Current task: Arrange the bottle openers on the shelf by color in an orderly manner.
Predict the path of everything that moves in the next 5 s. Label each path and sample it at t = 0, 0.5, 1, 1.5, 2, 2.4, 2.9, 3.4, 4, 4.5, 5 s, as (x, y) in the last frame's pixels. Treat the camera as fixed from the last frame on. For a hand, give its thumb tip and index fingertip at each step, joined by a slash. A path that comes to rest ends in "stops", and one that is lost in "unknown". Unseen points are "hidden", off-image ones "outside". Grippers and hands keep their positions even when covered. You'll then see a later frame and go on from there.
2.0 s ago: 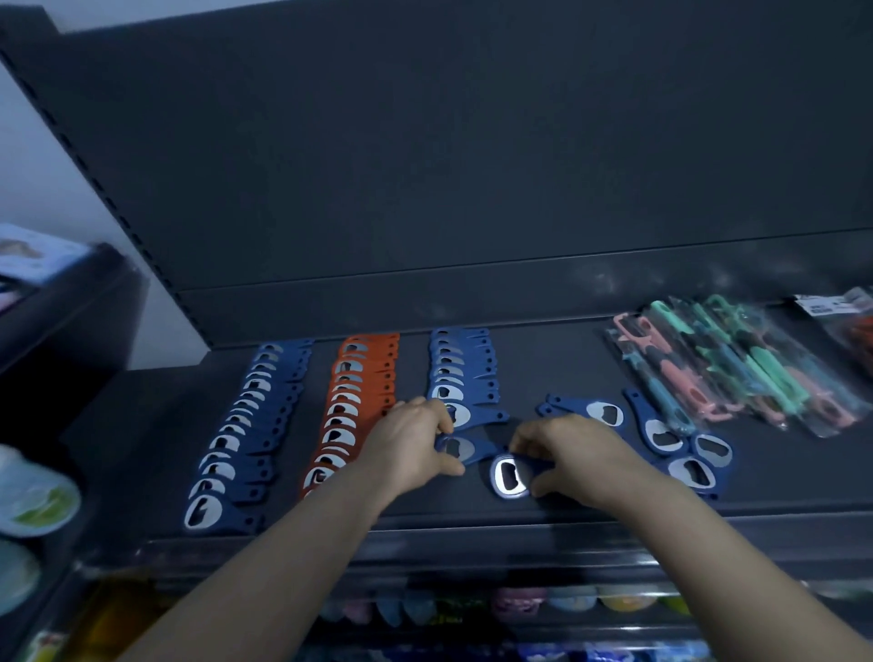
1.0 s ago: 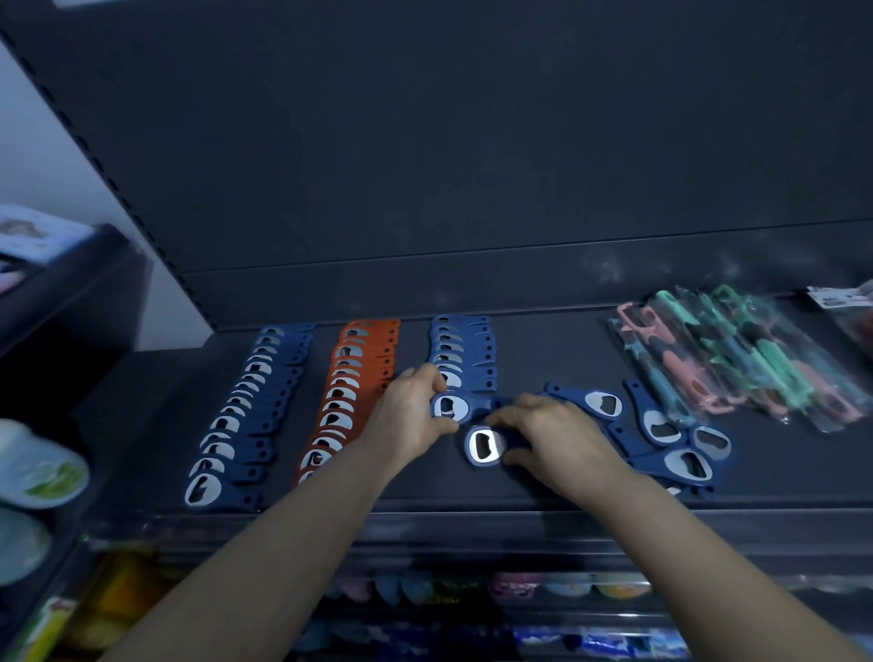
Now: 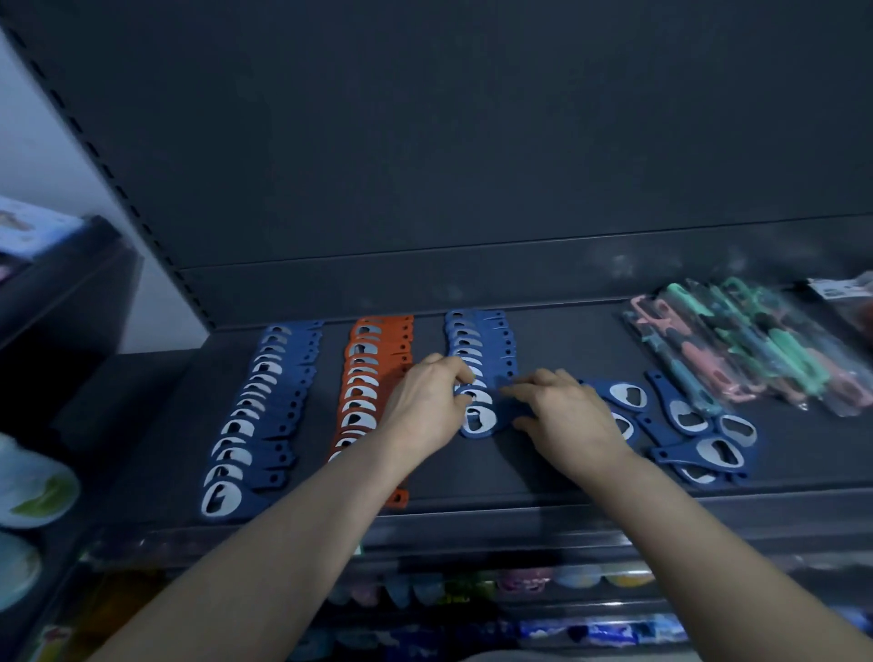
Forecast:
blue bottle opener: (621, 427) (598, 401) (578, 376) (570, 363) (508, 445) (483, 425) (486, 420) hidden hidden hidden hidden
blue bottle opener: (618, 394) (615, 383) (612, 373) (604, 353) (549, 379) (521, 429) (486, 444) (484, 433) stops
blue bottle opener: (701, 474) (701, 474) (701, 474) (701, 474) (701, 474) (701, 474) (701, 474) (701, 474) (670, 460) (646, 449) (609, 431)
blue bottle opener: (708, 453) (708, 453) (708, 453) (708, 453) (708, 453) (708, 453) (708, 453) (708, 453) (708, 453) (690, 443) (661, 447)
left hand: (468, 390)/(471, 374) (629, 417)/(598, 406) (606, 379)/(560, 362) (570, 367)/(567, 358) (504, 442)/(493, 429) (490, 429)/(482, 402) (464, 430)/(463, 406) (481, 446)/(467, 398) (709, 476)/(650, 451) (656, 437)/(629, 412) (629, 445)/(582, 417)
right hand: (516, 411)/(496, 379) (638, 395)/(605, 373) (625, 362)/(591, 349) (620, 350)/(609, 339) (567, 383)/(565, 360) (543, 436)/(541, 419) (494, 444)/(488, 396) (504, 440)/(505, 384) (698, 453)/(684, 422) (722, 429)/(669, 389) (666, 440)/(632, 418)

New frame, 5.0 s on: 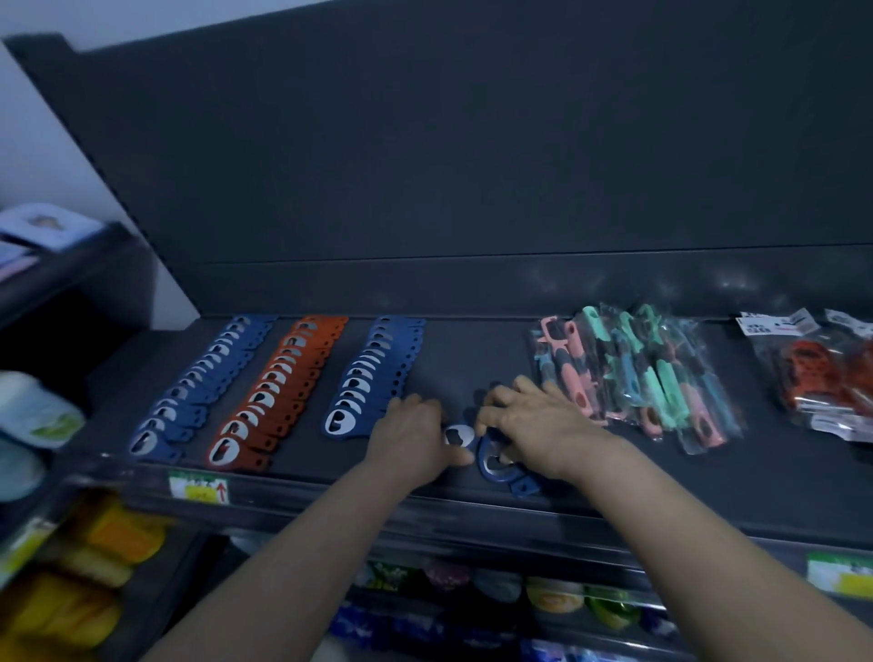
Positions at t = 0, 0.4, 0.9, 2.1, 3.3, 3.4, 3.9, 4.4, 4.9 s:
blue bottle opener: (460, 435) (446, 431) (338, 441) (338, 423) hidden hidden hidden hidden hidden
blue bottle opener: (496, 456) (495, 452) (393, 452) (353, 439) (343, 433) (343, 433) (343, 433) hidden hidden
blue bottle opener: (531, 424) (531, 424) (531, 424) (531, 424) (480, 422) (474, 425) (412, 446) (311, 451) (288, 446)
blue bottle opener: (569, 457) (569, 457) (569, 457) (569, 457) (519, 443) (524, 444) (506, 454) (368, 461) (325, 458)
left hand: (467, 449)/(438, 419) (436, 447)/(423, 414) (321, 458)/(326, 425) (327, 445)/(331, 421) (480, 431)/(461, 399) (475, 438)/(450, 406) (406, 457)/(408, 438) (330, 454)/(346, 419) (311, 432)/(321, 398)
right hand: (496, 449)/(473, 424) (492, 456)/(473, 407) (409, 442)/(408, 432) (346, 433)/(359, 420) (506, 471)/(517, 448) (519, 466)/(546, 427) (527, 474)/(529, 447) (385, 470)/(386, 458) (335, 455)/(342, 442)

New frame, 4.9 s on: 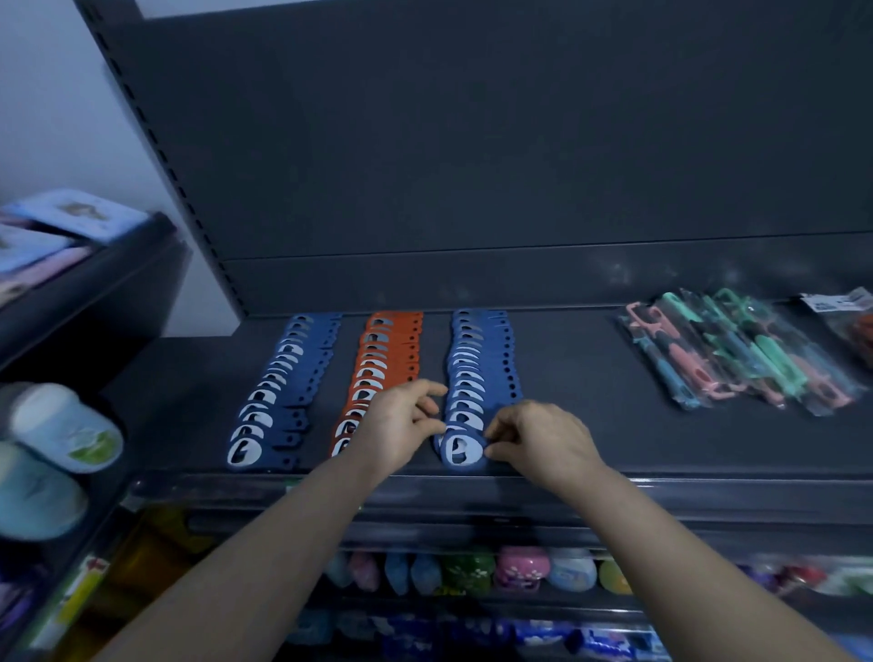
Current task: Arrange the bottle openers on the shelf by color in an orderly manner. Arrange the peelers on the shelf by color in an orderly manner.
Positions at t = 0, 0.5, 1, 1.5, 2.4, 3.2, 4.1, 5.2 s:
blue bottle opener: (469, 449) (481, 433) (481, 454) stops
blue peeler in clear wrapper: (663, 369) (663, 369) (663, 369) (663, 369) (663, 369) (769, 397) (745, 398) (709, 413)
pink peeler in clear wrapper: (678, 352) (678, 352) (678, 352) (678, 352) (678, 352) (678, 352) (742, 359) (673, 353)
left hand: (442, 425)/(445, 390) (452, 434)/(456, 396) (448, 416)/(474, 404) (441, 415)/(456, 400) (593, 369)/(592, 353) (752, 354)/(746, 344) (706, 380)/(698, 366) (642, 349)/(648, 334)
right hand: (484, 445)/(486, 431) (502, 434)/(504, 423) (495, 443)/(507, 404) (494, 433)/(512, 384) (683, 378)/(658, 365) (801, 356)/(774, 327) (768, 363)/(756, 357) (686, 338)/(687, 327)

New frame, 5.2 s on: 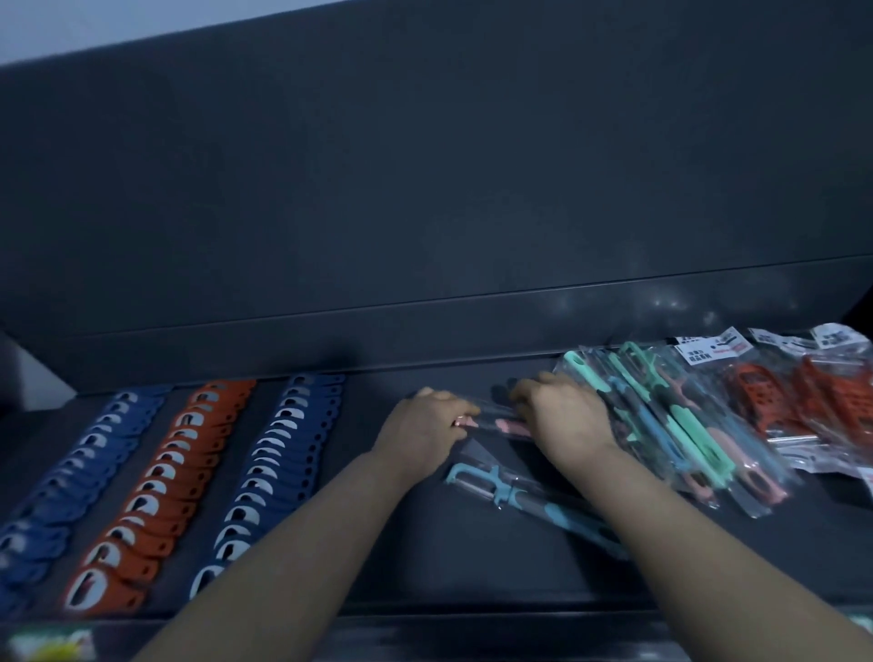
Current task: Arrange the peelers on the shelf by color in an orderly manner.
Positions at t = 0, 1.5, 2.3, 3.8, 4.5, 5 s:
pink peeler in clear wrapper: (499, 424) (454, 392) (452, 379) (462, 376) stops
pink peeler in clear wrapper: hidden (452, 425) (453, 399) (465, 396) stops
pink peeler in clear wrapper: (730, 450) (730, 450) (730, 450) (730, 450) (713, 423) (685, 413)
left hand: (463, 424)/(476, 401) (386, 395)/(405, 388) (420, 401)/(433, 375) (666, 422)/(617, 381) (652, 416)/(615, 384) (607, 416)/(587, 399)
right hand: (502, 412)/(511, 395) (475, 417)/(453, 405) (470, 392)/(452, 373) (694, 416)/(700, 391) (719, 422)/(739, 410) (690, 418)/(695, 382)

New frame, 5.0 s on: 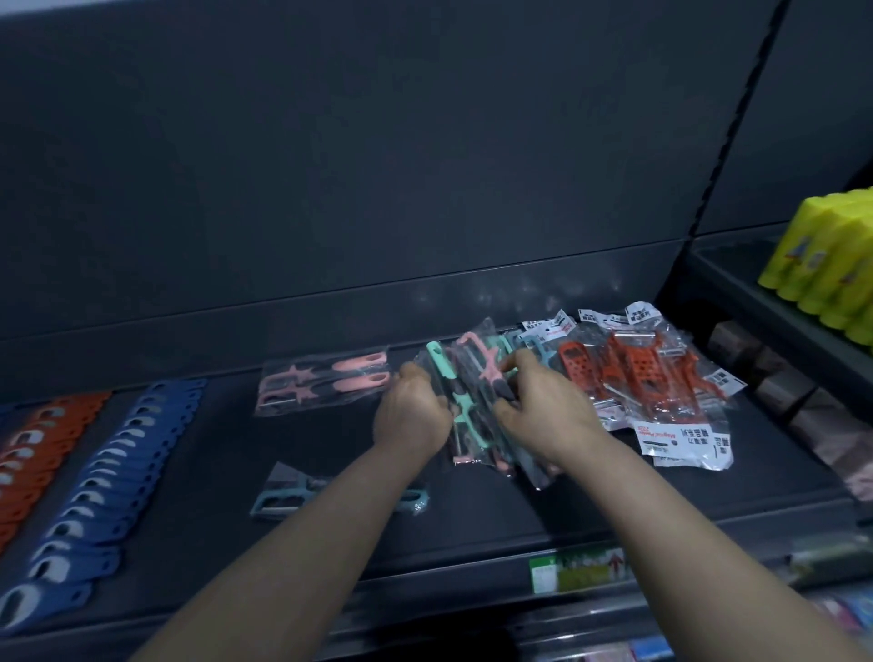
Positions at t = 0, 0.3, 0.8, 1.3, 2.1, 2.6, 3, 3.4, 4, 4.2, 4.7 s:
pink peeler in clear wrapper: (457, 434) (461, 432) (440, 400) (385, 409) (360, 434) (342, 440) (338, 438) (336, 438) (314, 431) (314, 431) (324, 411)
pink peeler in clear wrapper: (502, 389) (481, 393) (486, 405) (457, 394) (403, 388) (390, 396) (380, 370) (376, 375) (385, 351) (378, 373) (367, 387)
left hand: (441, 397)/(427, 384) (496, 464)/(456, 410) (442, 431)/(410, 419) (348, 417)/(359, 407) (321, 433)/(335, 427) (294, 450)/(295, 416) (286, 454)/(287, 397) (287, 432)/(289, 406) (284, 441)/(291, 435) (280, 467)/(277, 418) (285, 429)/(285, 397)
right hand: (495, 393)/(504, 360) (477, 403)/(490, 363) (482, 400)/(495, 366) (447, 391)/(459, 361) (399, 392)/(407, 358) (383, 400)/(392, 378) (376, 375)/(383, 353) (371, 382)/(377, 360) (378, 361)/(386, 338) (369, 384)/(375, 361) (365, 395)/(366, 369)

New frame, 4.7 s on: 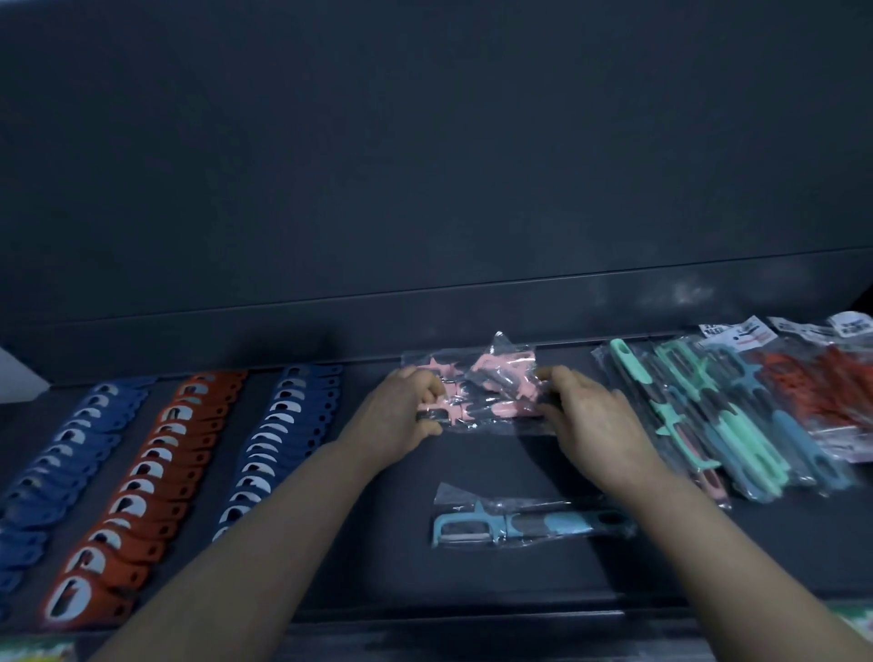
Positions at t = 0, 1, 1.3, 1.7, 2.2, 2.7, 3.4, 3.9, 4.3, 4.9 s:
blue peeler in clear wrapper: (531, 524) (531, 524) (531, 524) (531, 524) (531, 524) (531, 524) (531, 524) (531, 524) (521, 537) (487, 485)
pink peeler in clear wrapper: (535, 390) (479, 420) (489, 413) (478, 425) stops
pink peeler in clear wrapper: (693, 457) (693, 457) (693, 457) (693, 457) (693, 457) (666, 454) (679, 361) (539, 433) (496, 453) (474, 453)
green peeler in clear wrapper: (651, 390) (651, 390) (651, 390) (656, 391) (711, 363) (763, 383) (755, 383) stops
left hand: (442, 428)/(442, 394) (430, 441)/(433, 429) (520, 417)/(517, 406) (682, 406)/(637, 372) (721, 363)/(694, 323) (661, 434)/(616, 406) (617, 383)/(611, 307) (491, 450)/(487, 403) (450, 465)/(442, 389) (388, 421)/(389, 389)
right hand: (540, 400)/(537, 372) (491, 419)/(482, 384) (575, 424)/(561, 401) (708, 434)/(724, 394) (798, 358)/(775, 343) (736, 434)/(718, 398) (714, 401)/(679, 345) (587, 453)/(568, 403) (538, 541)/(512, 509) (503, 482)/(490, 463)

